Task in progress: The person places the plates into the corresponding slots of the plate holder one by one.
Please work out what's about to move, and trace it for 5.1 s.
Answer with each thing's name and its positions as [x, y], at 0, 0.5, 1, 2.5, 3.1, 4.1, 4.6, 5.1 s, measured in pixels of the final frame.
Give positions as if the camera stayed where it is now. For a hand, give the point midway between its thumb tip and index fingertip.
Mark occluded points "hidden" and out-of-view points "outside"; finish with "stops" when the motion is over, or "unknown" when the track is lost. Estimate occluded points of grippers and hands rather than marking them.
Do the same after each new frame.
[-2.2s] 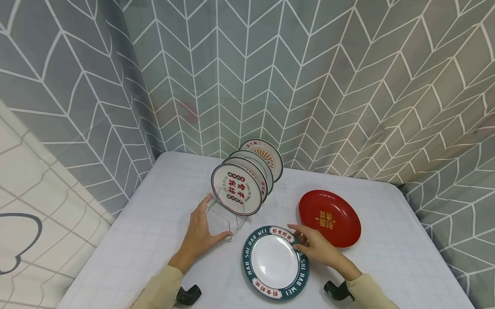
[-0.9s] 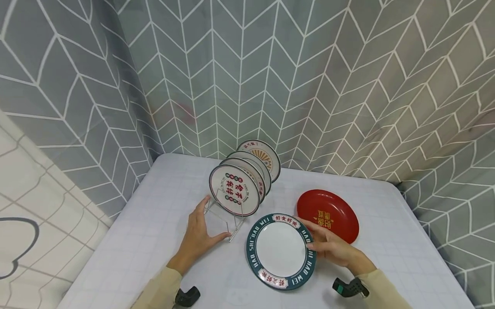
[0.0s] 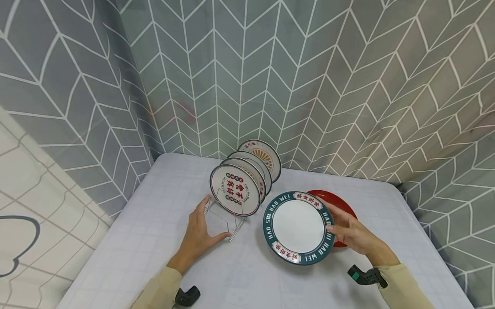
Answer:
white plate with teal lettered rim: [299, 227] [301, 224] [323, 149] [282, 155] [277, 155] [272, 148] stops
right hand: [323, 215] [326, 211] [351, 140] [287, 145] [277, 148] [274, 147] [279, 144] [320, 167]

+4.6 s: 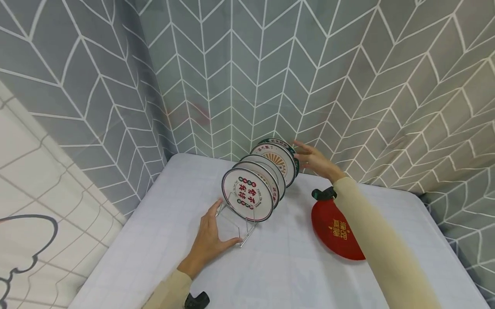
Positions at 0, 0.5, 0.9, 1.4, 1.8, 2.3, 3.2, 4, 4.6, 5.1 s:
red plate with gold characters: [339, 228] [339, 228] [339, 228] [339, 228] [344, 227] [345, 229] [345, 173] [296, 158] [280, 156] [276, 159]
right hand: [294, 148] [338, 174] [369, 216] [379, 233] [375, 229] [375, 213] [376, 155] [311, 134] [291, 139] [278, 150]

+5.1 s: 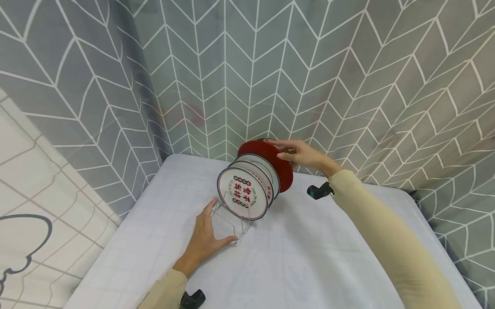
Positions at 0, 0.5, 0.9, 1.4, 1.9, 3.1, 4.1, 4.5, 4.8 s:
left hand: [224, 221] [224, 221] [224, 221] [223, 221] [214, 202] [222, 205] stops
right hand: [272, 149] [268, 156] [270, 158] [275, 157] [291, 171] [244, 216] [238, 218] stops

